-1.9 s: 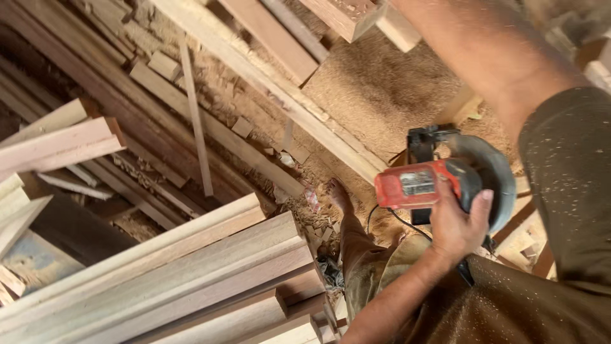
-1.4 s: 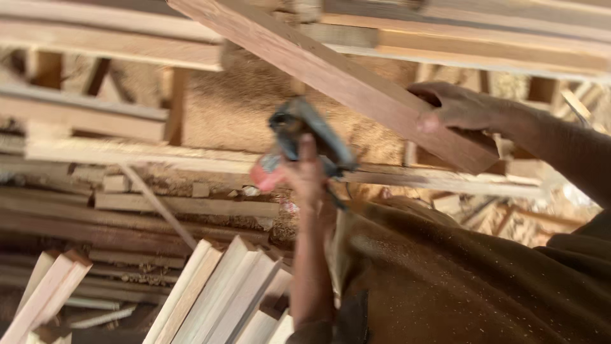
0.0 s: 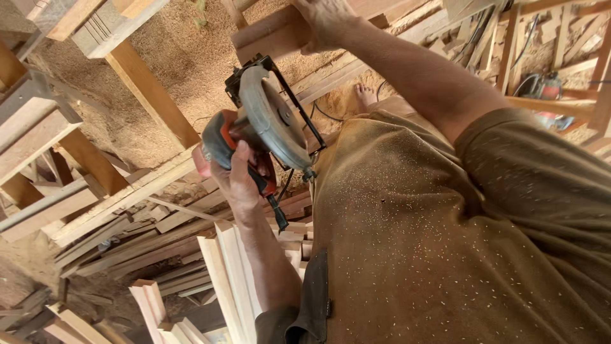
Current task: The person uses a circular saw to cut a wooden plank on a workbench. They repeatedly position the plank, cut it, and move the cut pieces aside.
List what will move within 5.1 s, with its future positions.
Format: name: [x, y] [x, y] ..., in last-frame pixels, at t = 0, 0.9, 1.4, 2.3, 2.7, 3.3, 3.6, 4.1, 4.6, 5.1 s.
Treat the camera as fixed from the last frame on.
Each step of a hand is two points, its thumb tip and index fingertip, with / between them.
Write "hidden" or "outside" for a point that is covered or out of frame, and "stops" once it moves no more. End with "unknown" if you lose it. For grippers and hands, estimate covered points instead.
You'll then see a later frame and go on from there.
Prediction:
red and grey circular saw: [260, 129] [269, 111] [269, 111] [266, 105] [265, 102] [263, 96] [260, 91] [252, 66] [271, 118] [256, 93]
reddish-brown wooden plank: [301, 24] [304, 45] [302, 45] [302, 48] [302, 46] [306, 46] [305, 48] [309, 43] [307, 49] [304, 48]
left hand: [243, 145]/[234, 126] [225, 124]/[252, 116] [225, 124]/[252, 119] [220, 116]/[247, 113] [218, 112]/[245, 110] [216, 107]/[243, 105] [212, 100]/[239, 99] [200, 73]/[229, 79] [224, 129]/[239, 107] [202, 98]/[231, 99]
right hand: [308, 56]/[292, 1] [305, 69]/[300, 42] [305, 71]/[298, 44] [305, 74]/[301, 47] stops

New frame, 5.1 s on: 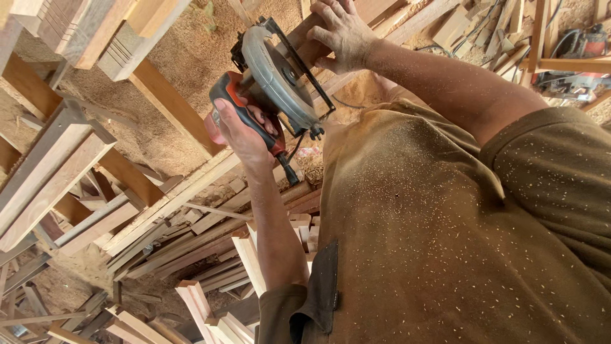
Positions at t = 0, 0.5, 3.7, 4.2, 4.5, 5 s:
red and grey circular saw: [267, 91] [256, 89] [400, 32] [404, 28] [403, 27] [404, 20]
reddish-brown wooden plank: [311, 36] [320, 28] hidden hidden hidden [325, 24]
left hand: [215, 103]/[244, 100] [200, 106]/[229, 98] [364, 40]/[373, 48] [366, 35]/[376, 41] [366, 34]/[377, 42] [366, 25]/[373, 33]
right hand: [320, 61]/[313, 35] [349, 48]/[324, 2] unknown

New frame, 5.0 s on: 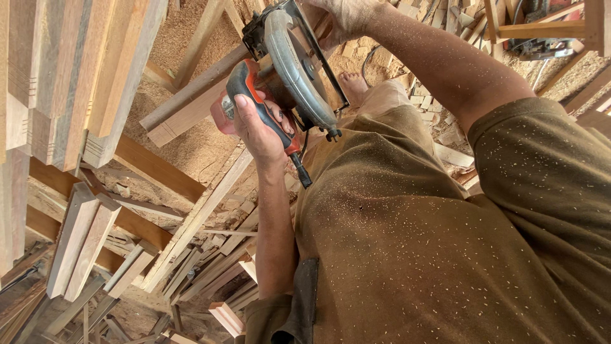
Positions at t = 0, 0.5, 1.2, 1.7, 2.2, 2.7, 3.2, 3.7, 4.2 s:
red and grey circular saw: [275, 77] [272, 69] [266, 55] [257, 38] [271, 72] [270, 74] [247, 35] [230, 109] [204, 217]
reddish-brown wooden plank: [250, 69] [253, 68] [257, 64] [271, 54] [274, 49] [272, 45] [270, 41] [278, 28] [215, 58]
left hand: [234, 98]/[257, 93] [231, 92]/[257, 85] [218, 71]/[248, 71] [202, 47]/[236, 53] [223, 93]/[252, 88] [223, 94]/[249, 87] [186, 43]/[222, 48] [181, 141]/[212, 124] [184, 245]/[194, 231]

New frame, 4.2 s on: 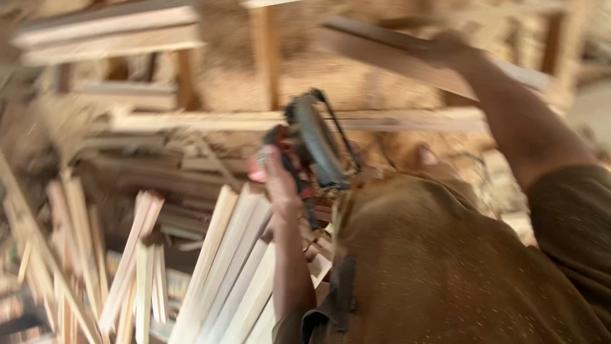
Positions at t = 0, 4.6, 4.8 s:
red and grey circular saw: [301, 145] [344, 108] [345, 104]
reddish-brown wooden plank: [425, 63] hidden [388, 108]
left hand: [267, 147]/[278, 145] [307, 95]/[330, 97] [309, 88]/[329, 90]

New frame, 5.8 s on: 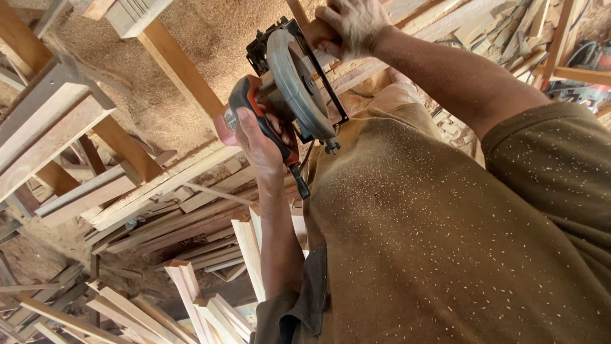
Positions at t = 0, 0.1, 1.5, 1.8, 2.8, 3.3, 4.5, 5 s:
red and grey circular saw: [282, 94] [280, 89] [303, 106] [379, 61] [476, 7] [473, 1] outside outside
reddish-brown wooden plank: [325, 31] [324, 31] hidden outside [443, 7] [440, 8] [445, 4] outside
left hand: [237, 108]/[251, 83] [233, 103]/[249, 79] [253, 127]/[271, 101] [334, 74]/[354, 63] outside/[433, 15] outside/[431, 10] outside outside

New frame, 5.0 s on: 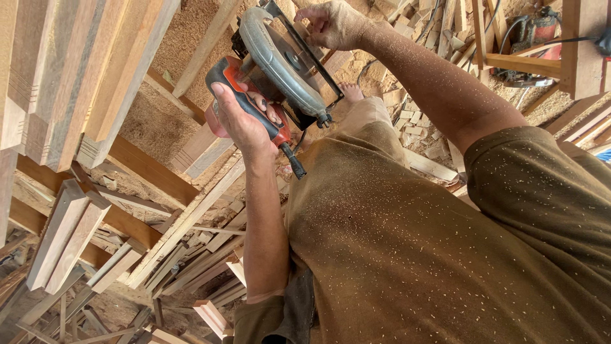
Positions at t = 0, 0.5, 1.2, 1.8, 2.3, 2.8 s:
red and grey circular saw: [268, 74] [262, 59] [265, 69] [267, 80] [242, 51] [197, 125]
reddish-brown wooden plank: [315, 54] [314, 51] [317, 46] [308, 53] [298, 45] [281, 46]
left hand: [211, 88]/[244, 88] [200, 71]/[234, 75] [204, 84]/[235, 83] [212, 93]/[241, 91] [176, 47]/[212, 55] [144, 152]/[176, 132]
right hand: [311, 41]/[297, 21] [312, 41]/[299, 18] [310, 35]/[297, 11] [305, 41]/[298, 18] [303, 33]/[298, 14] [296, 22]/[292, 0]

